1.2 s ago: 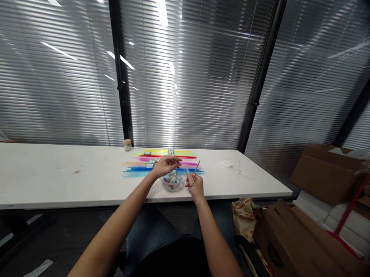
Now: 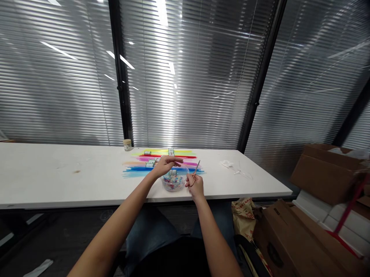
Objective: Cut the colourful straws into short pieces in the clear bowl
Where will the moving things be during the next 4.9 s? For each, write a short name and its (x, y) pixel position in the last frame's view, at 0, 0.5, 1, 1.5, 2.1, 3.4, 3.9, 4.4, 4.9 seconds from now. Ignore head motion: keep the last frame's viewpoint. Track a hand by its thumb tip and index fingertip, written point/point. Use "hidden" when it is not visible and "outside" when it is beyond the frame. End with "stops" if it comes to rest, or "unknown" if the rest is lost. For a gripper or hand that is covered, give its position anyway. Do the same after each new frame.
left hand: (176, 163)/(183, 162) (174, 168)/(183, 162) (174, 168)/(184, 161) (177, 167)/(184, 161) (180, 166)/(184, 161) (183, 169)/(177, 169) (184, 166)/(177, 173) (173, 155)/(179, 162) (170, 153)/(177, 158)

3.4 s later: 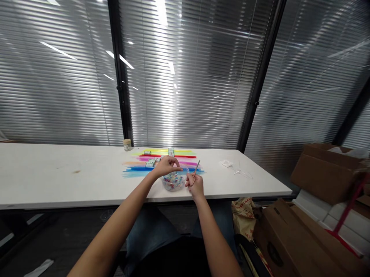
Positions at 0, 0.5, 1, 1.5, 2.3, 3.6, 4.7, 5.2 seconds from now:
left hand: (183, 169)/(177, 169) (184, 166)/(177, 173) (173, 155)/(179, 162) (170, 153)/(177, 158) (175, 168)/(181, 169) (172, 181)/(180, 184) (178, 179)/(183, 178) (179, 181)/(181, 178)

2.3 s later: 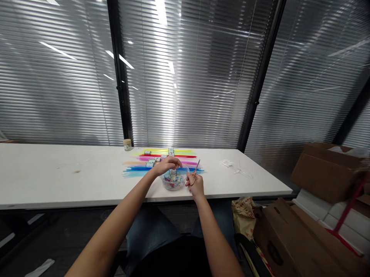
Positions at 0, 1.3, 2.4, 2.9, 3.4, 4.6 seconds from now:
left hand: (175, 168)/(182, 168) (172, 181)/(181, 183) (178, 179)/(183, 178) (179, 180)/(181, 178) (174, 180)/(179, 182) (178, 181)/(180, 181)

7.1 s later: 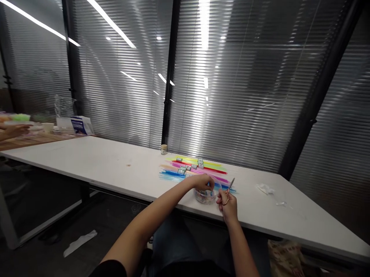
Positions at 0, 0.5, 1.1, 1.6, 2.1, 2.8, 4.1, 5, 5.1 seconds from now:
left hand: (209, 190)/(212, 191) (213, 183)/(214, 184) (215, 180)/(214, 182) (215, 181)/(213, 184) (212, 189)/(208, 189) (206, 188)/(210, 191) (210, 185)/(213, 186) (210, 189)/(213, 191) (208, 189)/(213, 191)

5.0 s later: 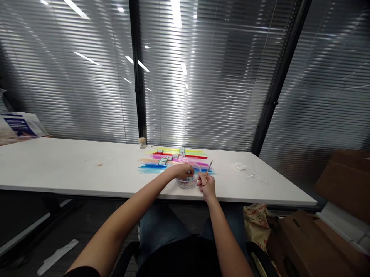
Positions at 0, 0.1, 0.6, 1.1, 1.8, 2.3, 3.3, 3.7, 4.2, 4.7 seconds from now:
left hand: (190, 176)/(193, 178) (188, 176)/(193, 178) (188, 176)/(192, 178) (189, 174)/(193, 175) (191, 177)/(194, 178) (188, 176)/(190, 177) (179, 187)/(185, 182) (186, 179)/(190, 179) (188, 178)/(190, 177) (181, 187)/(192, 179)

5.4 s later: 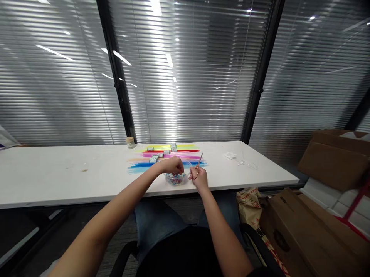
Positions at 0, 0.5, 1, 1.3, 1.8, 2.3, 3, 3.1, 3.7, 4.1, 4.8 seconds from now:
left hand: (179, 175)/(182, 174) (177, 177)/(182, 174) (178, 178)/(184, 179) (179, 176)/(183, 177) (175, 174)/(178, 174) (171, 179)/(184, 175) (180, 177)/(184, 179) (180, 177)/(183, 178) (176, 176)/(180, 174) (172, 181)/(185, 178) (176, 175)/(180, 174)

